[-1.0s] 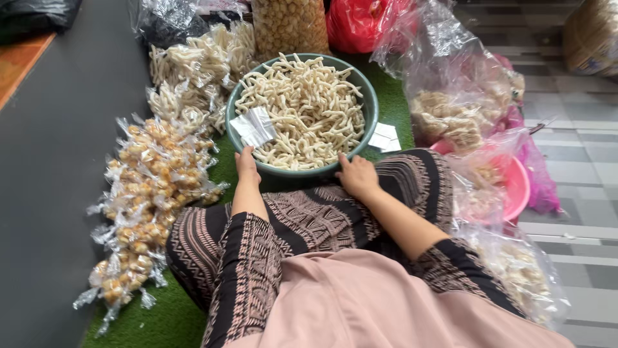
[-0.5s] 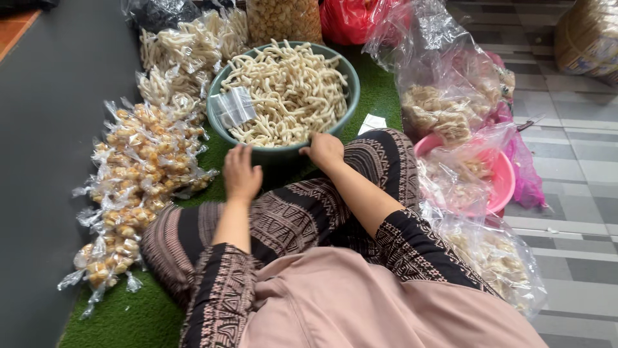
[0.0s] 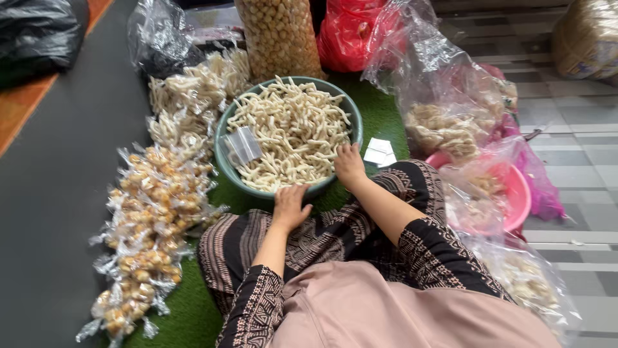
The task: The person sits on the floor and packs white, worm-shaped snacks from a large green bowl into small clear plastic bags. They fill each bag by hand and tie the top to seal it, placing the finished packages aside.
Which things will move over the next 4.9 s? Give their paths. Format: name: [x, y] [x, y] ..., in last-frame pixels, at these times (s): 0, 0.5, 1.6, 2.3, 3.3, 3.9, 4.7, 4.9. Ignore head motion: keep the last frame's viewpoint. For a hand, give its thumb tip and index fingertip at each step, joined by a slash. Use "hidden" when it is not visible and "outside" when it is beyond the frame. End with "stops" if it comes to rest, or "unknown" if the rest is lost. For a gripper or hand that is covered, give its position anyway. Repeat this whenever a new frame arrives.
large green bowl of white snacks: [289, 136] [302, 146] [295, 136] stops
stack of small clear plastic bags: [242, 145] [242, 145] [269, 165] [270, 174] [257, 147] stops
single small clear plastic bag: hidden hidden hidden [308, 160] [336, 160] [309, 178] [336, 192] [338, 177]
left hand: [311, 207]/[309, 184] [319, 230]/[317, 219] [291, 164]/[290, 168] [288, 182]/[284, 176] [260, 177]/[233, 159] [301, 181]/[292, 164] unknown
right hand: [335, 160]/[338, 156] [359, 209]/[359, 202] [309, 181]/[307, 172] [324, 145]/[324, 148] [355, 132]/[351, 128] [318, 170]/[316, 167] [347, 185]/[345, 176] [347, 175]/[347, 169]

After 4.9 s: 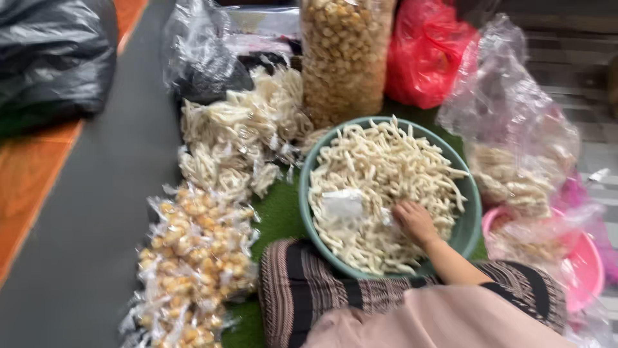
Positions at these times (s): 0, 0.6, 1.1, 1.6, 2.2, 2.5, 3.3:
single small clear plastic bag: [383, 218] [365, 222] [333, 215] [324, 245] [369, 232] [362, 235] [355, 241]
right hand: [394, 217]/[394, 210] [368, 213]/[370, 211] [325, 229]/[325, 226] [333, 265]/[327, 260] [370, 196]/[367, 192] [370, 206]/[366, 200] [359, 213]/[359, 216]

